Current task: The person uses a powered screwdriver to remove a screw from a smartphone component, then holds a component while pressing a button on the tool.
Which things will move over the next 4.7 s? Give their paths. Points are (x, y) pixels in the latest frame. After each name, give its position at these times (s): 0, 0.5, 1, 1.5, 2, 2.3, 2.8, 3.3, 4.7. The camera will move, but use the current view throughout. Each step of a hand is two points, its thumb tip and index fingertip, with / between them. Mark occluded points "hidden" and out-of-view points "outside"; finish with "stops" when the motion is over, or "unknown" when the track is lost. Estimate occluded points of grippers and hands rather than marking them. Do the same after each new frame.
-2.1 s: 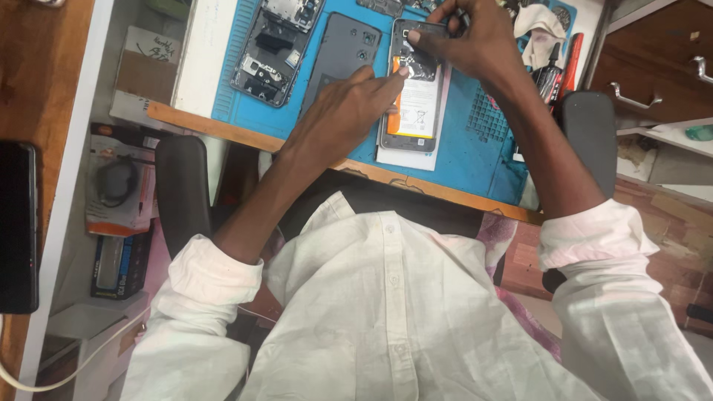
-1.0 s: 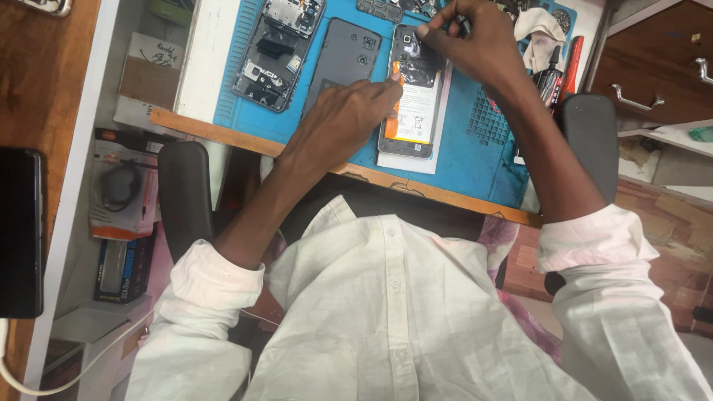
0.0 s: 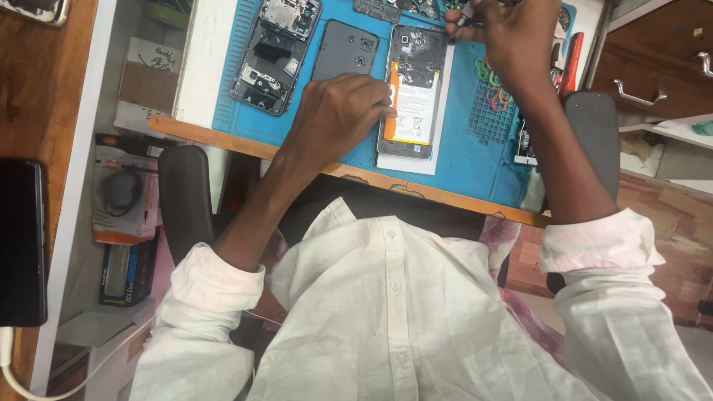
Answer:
silver precision screwdriver: (466, 13) (463, 11) (457, 11) (454, 17) (457, 15) (459, 14) (461, 14) (468, 16) (462, 51)
left hand: (393, 112)/(384, 100) (391, 117)/(380, 106) (392, 120)/(376, 109) (392, 120)/(371, 112) (391, 120)/(373, 109) (392, 120)/(374, 111) (391, 120)/(373, 111) (373, 103)/(367, 77) (391, 136)/(381, 122)
right hand: outside outside (464, 11)/outside (467, 12)/outside (458, 23)/(453, 1) (455, 18)/outside (464, 22)/(473, 8) (487, 7)/outside (430, 60)/(452, 38)

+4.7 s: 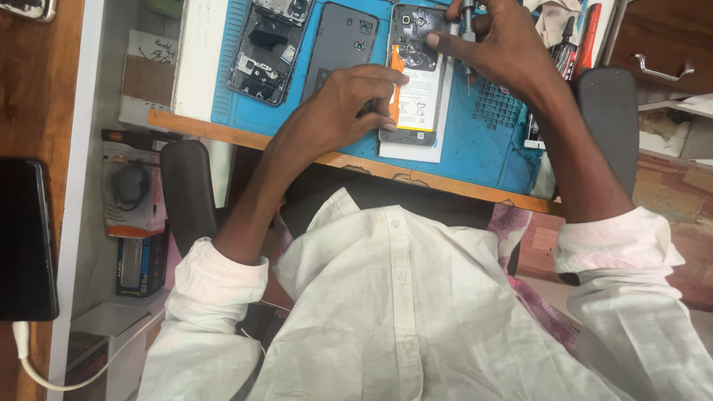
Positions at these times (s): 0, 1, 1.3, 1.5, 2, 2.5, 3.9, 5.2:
silver precision screwdriver: (468, 31) (484, 19) (477, 19) (475, 19) (495, 9) (497, 12) (488, 50) (500, 48)
gray phone back cover: (340, 53) (340, 53) (340, 53) (340, 53) (340, 53) (340, 53) (336, 71) (300, 19)
left hand: (396, 123)/(385, 109) (386, 128)/(371, 121) (387, 124)/(369, 116) (390, 124)/(375, 119) (345, 38)/(330, 32) outside (348, 29)/(321, 4) (335, 17)/(333, 0)
right hand: (434, 42)/(456, 18) (448, 32)/(457, 4) (443, 42)/(453, 18) (441, 38)/(454, 12) (466, 19)/outside (477, 17)/outside (480, 36)/(492, 7) outside

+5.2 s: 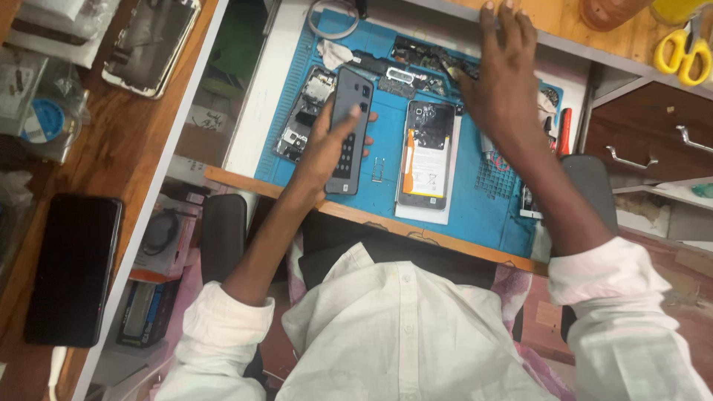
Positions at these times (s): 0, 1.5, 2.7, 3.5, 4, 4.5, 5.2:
gray phone back cover: (349, 131) (371, 171) (394, 203) (450, 177) (501, 154) (389, 128) (327, 119)
blue electric rotary tool: hidden hidden (175, 302) (421, 201) (490, 175) (435, 214) (426, 203)
left hand: (358, 110)/(356, 95) (241, 254)/(235, 247) (188, 315)/(181, 296) (434, 225)/(404, 188) (419, 139)/(433, 131) (380, 119)/(379, 65) (382, 129)/(370, 87)
right hand: (458, 77)/(490, 8) (415, 152)/(414, 150) (408, 177)/(407, 158) (442, 181)/(414, 167) (519, 160)/(496, 110) (433, 197)/(406, 180) (418, 188)/(402, 170)

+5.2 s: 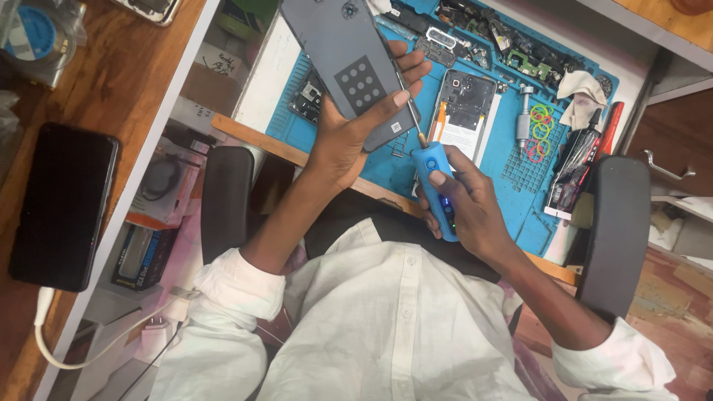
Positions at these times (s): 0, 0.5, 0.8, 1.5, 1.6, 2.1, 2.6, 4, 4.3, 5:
gray phone back cover: (348, 62) (354, 63) (350, 64) (354, 64) (356, 61) (357, 65) (360, 72) (346, 77) (345, 81) (341, 86)
left hand: (407, 100)/(401, 47) (405, 101)/(399, 48) (400, 103)/(397, 48) (394, 95)/(398, 49) (391, 90)/(400, 47) (398, 104)/(399, 50) (415, 110)/(407, 61) (413, 117)/(397, 58) (415, 115)/(394, 61) (415, 116)/(386, 71)
right hand: (433, 174)/(419, 151) (442, 189)/(412, 157) (432, 228)/(407, 148) (430, 227)/(410, 149) (430, 225)/(408, 150) (438, 185)/(407, 151) (435, 180)/(418, 162) (431, 181)/(415, 159) (429, 179)/(417, 157) (428, 181)/(416, 166)

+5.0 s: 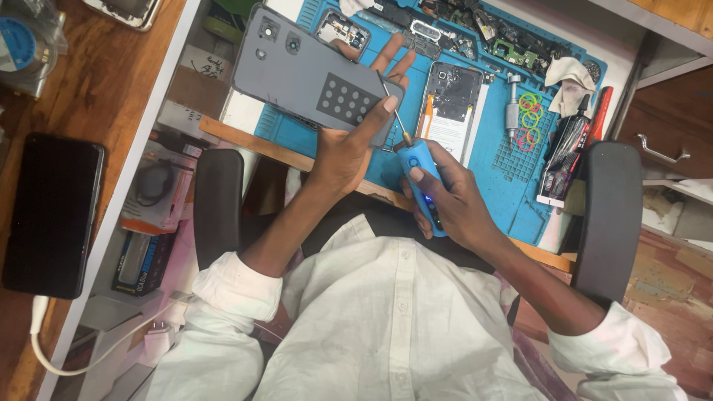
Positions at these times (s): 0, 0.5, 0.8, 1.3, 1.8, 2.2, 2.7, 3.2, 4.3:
gray phone back cover: (317, 78) (320, 92) (315, 98) (310, 109) (309, 108) (318, 129) (323, 115) (326, 125) (314, 124)
left hand: (395, 104)/(362, 60) (394, 100)/(369, 47) (394, 103)/(365, 47) (394, 105)/(372, 55) (395, 104)/(366, 51) (410, 107)/(380, 55) (413, 110)/(424, 78) (410, 117)/(421, 96) (401, 112)/(407, 81)
right hand: (413, 170)/(401, 155) (413, 171)/(402, 149) (416, 170)/(402, 149) (414, 170)/(403, 146) (415, 170)/(403, 147) (421, 166)/(410, 141) (429, 171)/(413, 138) (418, 171)/(408, 145) (414, 172)/(404, 148)

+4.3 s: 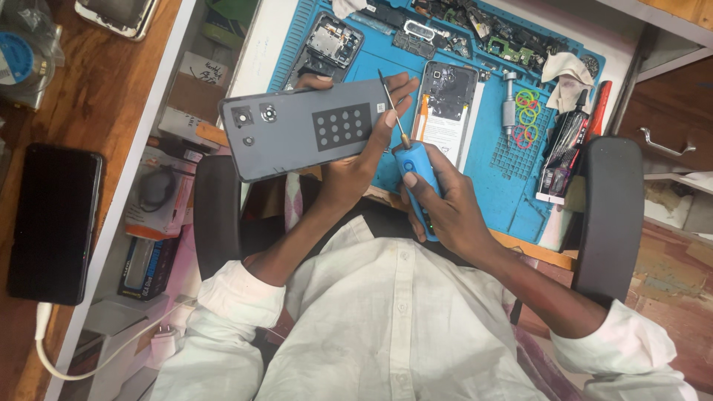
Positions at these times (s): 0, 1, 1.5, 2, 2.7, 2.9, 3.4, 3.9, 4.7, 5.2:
gray phone back cover: (306, 128) (307, 134) (305, 140) (307, 139) (309, 146) (313, 154) (323, 165) (318, 157) (333, 126) (322, 127)
blue electric rotary tool: (419, 189) (408, 205) (408, 205) (408, 203) (410, 203) (407, 205) (407, 214) (421, 206) (450, 171) (427, 185)
left hand: (391, 114)/(397, 83) (387, 117)/(389, 78) (382, 116)/(383, 83) (382, 116)/(383, 83) (387, 119)/(386, 79) (390, 122)/(354, 63) (390, 130)/(353, 77) (400, 143)/(358, 63) (367, 109)/(384, 64) (398, 119)/(371, 52)
right hand: (408, 173)/(398, 150) (397, 189)/(390, 164) (395, 190)/(389, 164) (396, 188)/(392, 161) (399, 186)/(393, 157) (397, 188)/(391, 161) (397, 191)/(387, 177) (412, 188)/(410, 160) (431, 160)/(435, 113) (412, 175)/(410, 137)

